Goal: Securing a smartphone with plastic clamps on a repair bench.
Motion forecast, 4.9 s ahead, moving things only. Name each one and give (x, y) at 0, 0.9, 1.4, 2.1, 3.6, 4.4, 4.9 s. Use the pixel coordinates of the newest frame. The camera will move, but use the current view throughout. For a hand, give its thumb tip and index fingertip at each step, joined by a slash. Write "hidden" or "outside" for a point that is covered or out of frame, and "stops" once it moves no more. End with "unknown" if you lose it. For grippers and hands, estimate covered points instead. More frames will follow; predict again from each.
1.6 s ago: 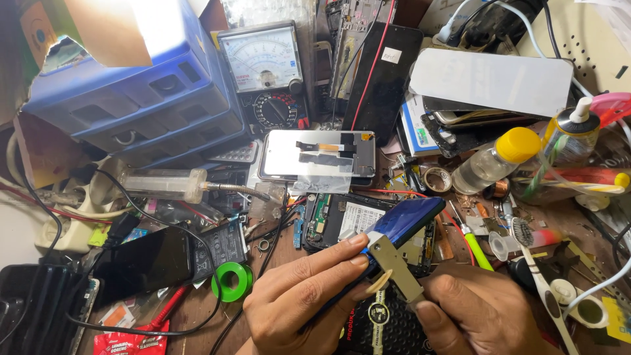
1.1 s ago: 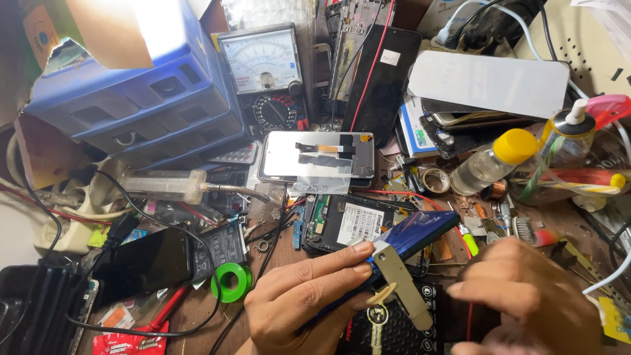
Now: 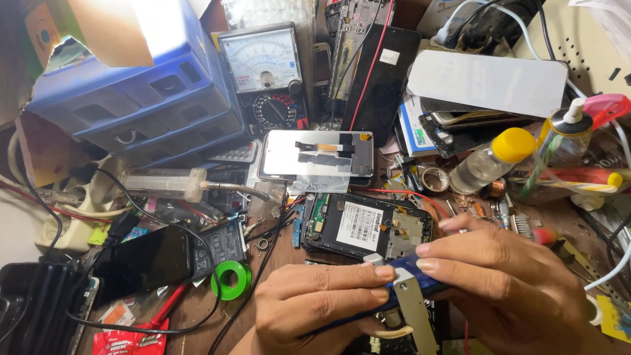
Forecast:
blue smartphone: (392, 291) (392, 267) (397, 267) (394, 269) (342, 265) (351, 274) (344, 280)
grey plastic clamp with white knob: (412, 311) (404, 293) (407, 298) (416, 294) (387, 270) (397, 268) (400, 263)
black and grey plastic clamp: (383, 286) (385, 243) (388, 245) (393, 262) (343, 320) (355, 332) hidden
left hand: (385, 321)/(384, 298) (372, 291)/(350, 269) (375, 294)/(357, 279) (380, 304)/(348, 252) (354, 257)/(370, 237) (363, 262)/(374, 240) (358, 269)/(375, 240)
right hand: (439, 299)/(426, 266) (441, 308)/(426, 274) (443, 298)/(429, 279) (460, 289)/(440, 272) (408, 277)/(410, 234) (399, 319)/(410, 291) (430, 318)/(402, 301)

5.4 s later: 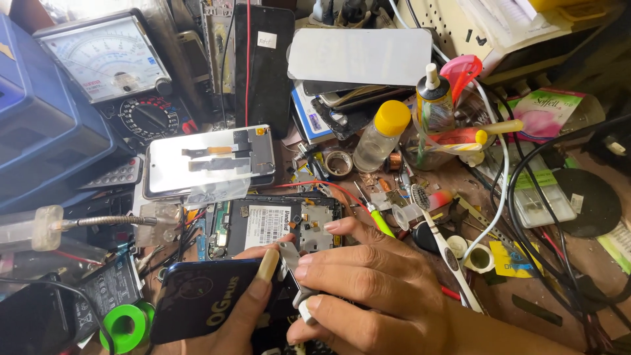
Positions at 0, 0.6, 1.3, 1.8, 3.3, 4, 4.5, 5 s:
blue smartphone: (251, 299) (241, 278) (252, 316) (283, 299) stops
grey plastic clamp with white knob: (297, 279) (277, 268) (297, 315) (312, 328) (321, 330) stops
left hand: (267, 278)/(277, 247) (237, 265)/(248, 236) (270, 315)/(277, 291) (296, 354)/(304, 345) (308, 353)/(305, 348) outside outside/(305, 350) outside/(303, 350)
right hand: (287, 336)/(315, 313) (306, 323)/(330, 243) (321, 293)/(306, 274) (330, 292)/(309, 268) (341, 313)/(319, 287) (340, 313)/(317, 287) (337, 305)/(318, 281) (337, 305)/(318, 281)

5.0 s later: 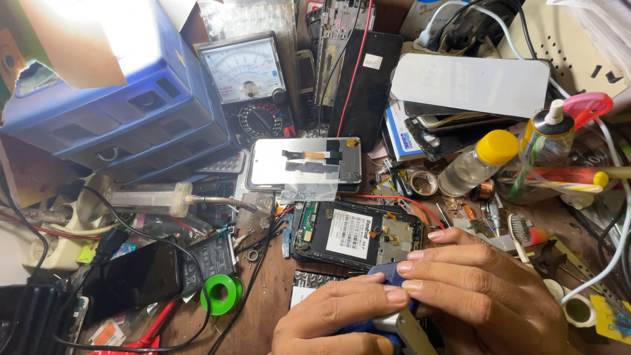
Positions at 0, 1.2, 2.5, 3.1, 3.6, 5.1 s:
blue smartphone: (380, 296) (373, 290) (312, 273) (321, 264) (334, 268) (367, 317)
grey plastic clamp with white knob: (409, 331) (410, 329) (347, 265) (359, 251) (380, 268) (399, 322)
black and grey plastic clamp: hidden hidden (326, 326) (335, 317) (338, 331) hidden
left hand: outside/(391, 349) (389, 347)/(397, 340) (310, 265)/(307, 249) (323, 251)/(322, 237) (337, 261)/(353, 251) (381, 342)/(367, 322)
right hand: (429, 315)/(410, 288) (422, 299)/(401, 281) (397, 283)/(403, 252) (420, 275)/(420, 247) (410, 264)/(401, 243) (417, 302)/(411, 280)

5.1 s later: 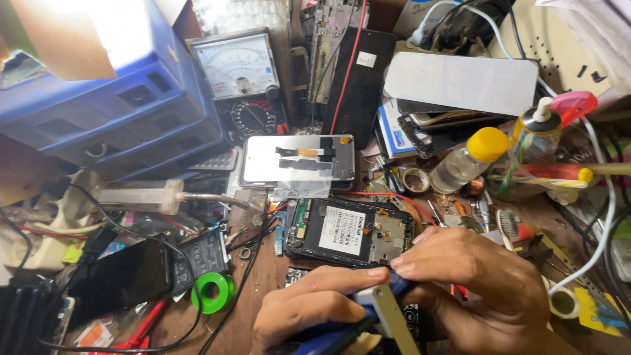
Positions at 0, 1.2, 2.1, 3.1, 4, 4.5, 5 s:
blue smartphone: (360, 314) (381, 297) (338, 307) (324, 289) (339, 271) (360, 258) (363, 249)
grey plastic clamp with white knob: (391, 318) (408, 345) (375, 311) (360, 293) (328, 281) (354, 245) (354, 240)
black and grey plastic clamp: hidden hidden hidden (333, 345) (350, 216) hidden hidden
left hand: (374, 338)/(360, 318) (368, 353)/(398, 316) (347, 305)/(351, 318) (325, 281)/(327, 270) (286, 249)/(340, 212) (281, 253)/(326, 229) (290, 248)/(330, 237)
right hand: (409, 298)/(403, 276) (413, 309)/(407, 292) (403, 284)/(399, 262) (402, 275)/(398, 265) (417, 293)/(376, 279) (413, 279)/(402, 250) (409, 288)/(397, 251)

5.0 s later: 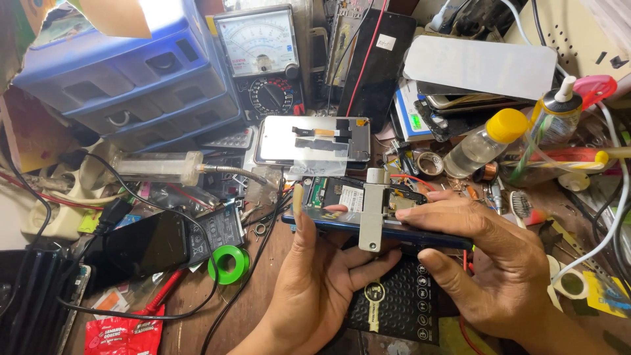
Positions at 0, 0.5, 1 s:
grey plastic clamp with white knob: (372, 212) (388, 217) (385, 215)
left hand: (307, 219)/(346, 211) (320, 224)/(358, 206) (319, 222)/(363, 199)
right hand: (427, 255)/(415, 222) (426, 246)/(419, 236) (426, 245)/(419, 233)

